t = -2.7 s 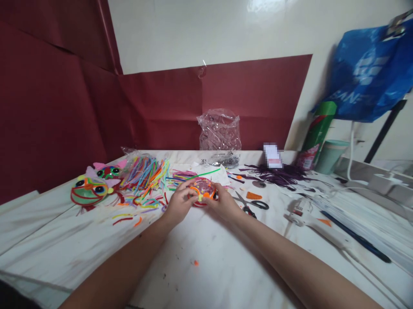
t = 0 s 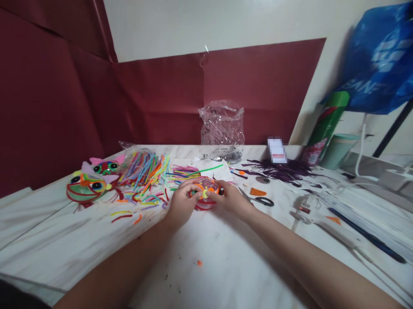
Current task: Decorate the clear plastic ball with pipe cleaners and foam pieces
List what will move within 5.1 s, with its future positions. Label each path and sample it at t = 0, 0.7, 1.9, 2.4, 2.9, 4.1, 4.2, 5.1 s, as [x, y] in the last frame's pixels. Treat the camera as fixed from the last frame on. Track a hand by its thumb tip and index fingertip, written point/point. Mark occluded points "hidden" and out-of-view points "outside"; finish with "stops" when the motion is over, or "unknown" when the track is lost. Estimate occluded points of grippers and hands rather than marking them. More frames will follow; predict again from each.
left hand: [200, 193]/[202, 193] [198, 195]/[198, 199] [201, 192]/[196, 177] [198, 190]/[195, 180] stops
right hand: [207, 192]/[212, 184] [205, 195]/[210, 184] [212, 184]/[208, 185] unknown

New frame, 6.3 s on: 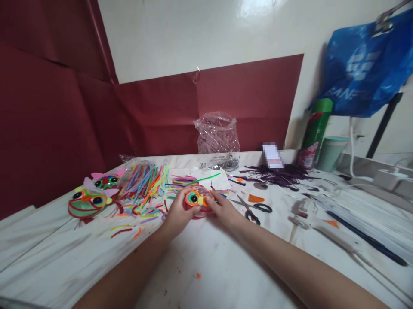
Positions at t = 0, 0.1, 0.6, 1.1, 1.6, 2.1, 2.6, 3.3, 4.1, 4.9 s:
right hand: [206, 196]/[205, 192] [210, 192]/[204, 193] [207, 201]/[206, 195] [208, 201]/[207, 197] [208, 199]/[208, 193] [205, 204]/[208, 194] [208, 201]/[210, 191] [209, 203]/[210, 203] [207, 208]/[207, 209] [209, 208]/[210, 211]

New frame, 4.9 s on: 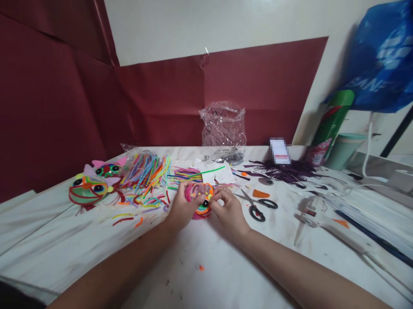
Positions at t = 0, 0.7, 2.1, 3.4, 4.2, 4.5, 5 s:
left hand: [203, 196]/[194, 185] [196, 190]/[191, 183] [192, 189]/[194, 184] [201, 211]/[192, 178] [169, 179]/[172, 177] [175, 177]/[177, 177] [197, 214]/[202, 207]
right hand: [213, 201]/[214, 204] [212, 196]/[213, 191] [204, 216]/[206, 188] [213, 204]/[217, 178] [235, 168]/[238, 166] [231, 167]/[232, 166] [230, 173]/[231, 175]

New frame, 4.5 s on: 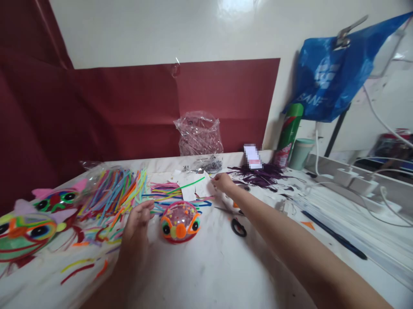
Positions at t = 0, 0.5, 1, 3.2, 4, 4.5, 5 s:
white paper sheet: [196, 185] [196, 187] [192, 184] [189, 188] [197, 163] hidden hidden
left hand: [148, 207]/[152, 203] [173, 257]/[179, 248] [190, 277]/[195, 282] [207, 292]/[207, 289] unknown
right hand: [211, 179]/[213, 178] [211, 186]/[213, 187] [209, 187]/[210, 191] [197, 195]/[194, 191] [203, 163]/[204, 169] [198, 190]/[197, 182] [190, 199]/[190, 199]

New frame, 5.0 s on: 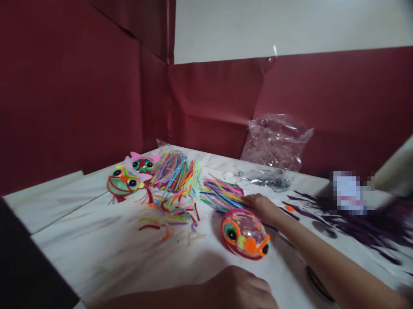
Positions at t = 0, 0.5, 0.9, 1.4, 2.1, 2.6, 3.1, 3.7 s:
right hand: [245, 204]/[243, 204] [251, 198]/[249, 200] [254, 194]/[252, 197] [254, 193]/[255, 197] [253, 186]/[257, 194] [253, 200]/[252, 202] [254, 198]/[252, 197] [264, 211]/[262, 214]

